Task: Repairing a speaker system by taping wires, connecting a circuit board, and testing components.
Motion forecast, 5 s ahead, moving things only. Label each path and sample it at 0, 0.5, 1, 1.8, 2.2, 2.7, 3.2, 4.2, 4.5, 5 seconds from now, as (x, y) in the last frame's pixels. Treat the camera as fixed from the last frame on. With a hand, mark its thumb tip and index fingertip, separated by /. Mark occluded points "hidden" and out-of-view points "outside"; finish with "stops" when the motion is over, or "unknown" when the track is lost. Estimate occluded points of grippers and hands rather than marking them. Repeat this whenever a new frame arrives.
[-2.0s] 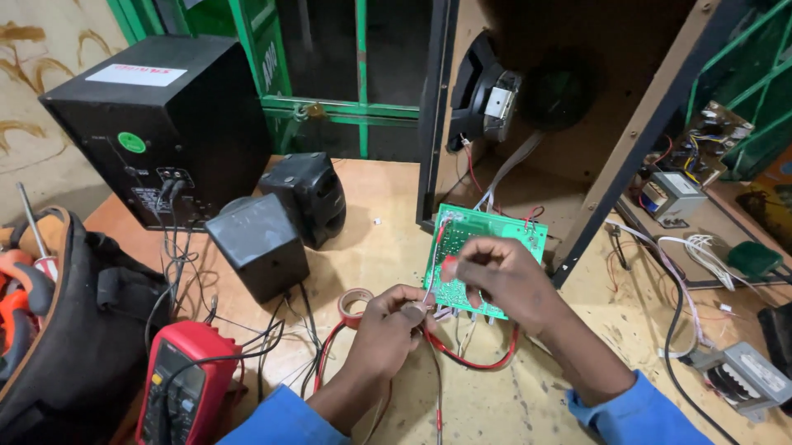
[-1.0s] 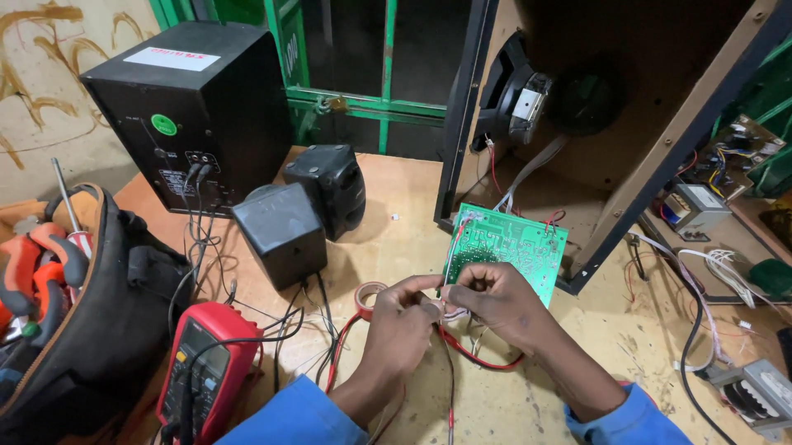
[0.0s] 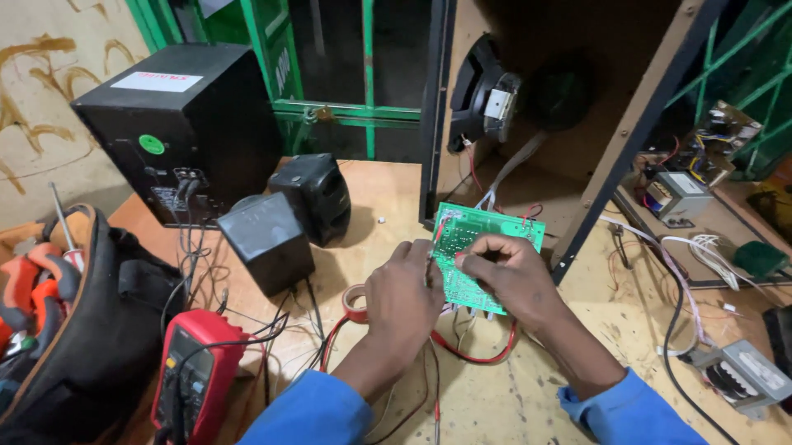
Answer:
small strip of red tape: (460, 257) (446, 257) (429, 239) (427, 239) (426, 239) (426, 243) (419, 246) (422, 237) (411, 304) (412, 317)
thin red and white wire: (431, 262) (423, 267) (419, 257) (416, 258) (417, 259) (415, 264) (414, 275) (407, 290) (407, 311) (406, 315)
green circuit board: (486, 257) (486, 257) (474, 256) (476, 256) (476, 257) (477, 258) (476, 257) (459, 263) stops
left hand: (432, 266)/(429, 252) (424, 256)/(432, 256) (415, 257)/(426, 262) (411, 262)/(420, 272) (413, 263)/(421, 272) (421, 266)/(427, 276) (407, 295)/(416, 297) (403, 309)/(407, 323) (402, 319)/(405, 330) (400, 319)/(406, 332)
right hand: (460, 262)/(467, 270) (452, 261)/(457, 269) (428, 251)/(420, 232) (431, 253)/(424, 238) (430, 255)/(424, 238) (430, 253)/(422, 239) (429, 267)/(424, 248) (417, 251)/(428, 261) (408, 294)/(415, 306) (404, 300)/(424, 325)

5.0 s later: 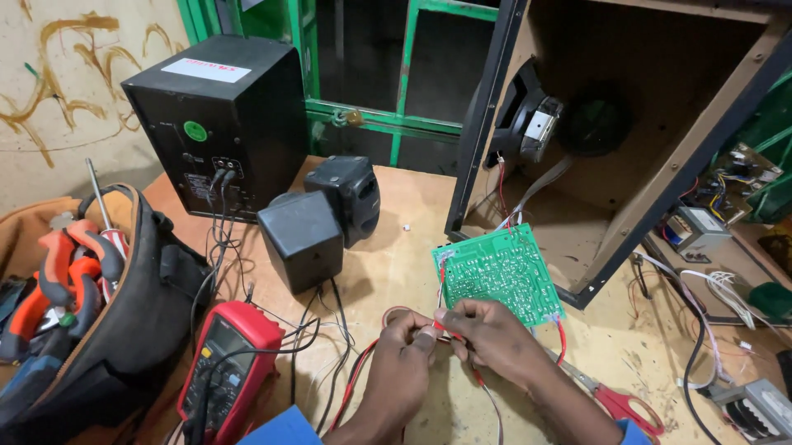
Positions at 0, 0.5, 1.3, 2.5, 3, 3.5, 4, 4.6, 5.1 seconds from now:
small strip of red tape: (443, 328) (449, 334) (429, 316) (424, 293) (422, 291) (431, 289) (434, 300) (439, 296) (434, 305)
thin red and white wire: (437, 325) (438, 316) (421, 305) (423, 306) (425, 306) (419, 295) (416, 297) (420, 297) (423, 302)
left hand: (430, 329)/(436, 342) (431, 316)/(430, 341) (419, 314)/(420, 327) (421, 302)/(422, 307) (424, 300)/(419, 309) (426, 296)/(431, 305) (421, 306)/(424, 302) (430, 299)/(431, 310) (426, 300)/(428, 311)
right hand: (436, 310)/(455, 337) (434, 308)/(457, 340) (433, 308)/(423, 309) (430, 309)/(439, 289) (435, 309)/(435, 307) (432, 294)/(428, 290) (438, 300)/(429, 295) (442, 302)/(433, 291) (442, 304)/(433, 303)

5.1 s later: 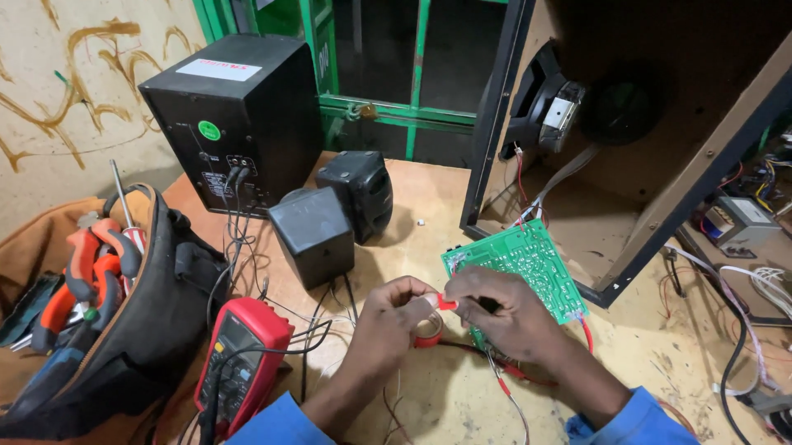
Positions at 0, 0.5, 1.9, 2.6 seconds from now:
left hand: (438, 297)/(439, 308) (436, 304)/(438, 311) (429, 297)/(421, 277) (435, 322)/(444, 313)
right hand: (453, 302)/(444, 301) (449, 300)/(443, 296) (443, 295)/(442, 298) (462, 306)/(460, 309)

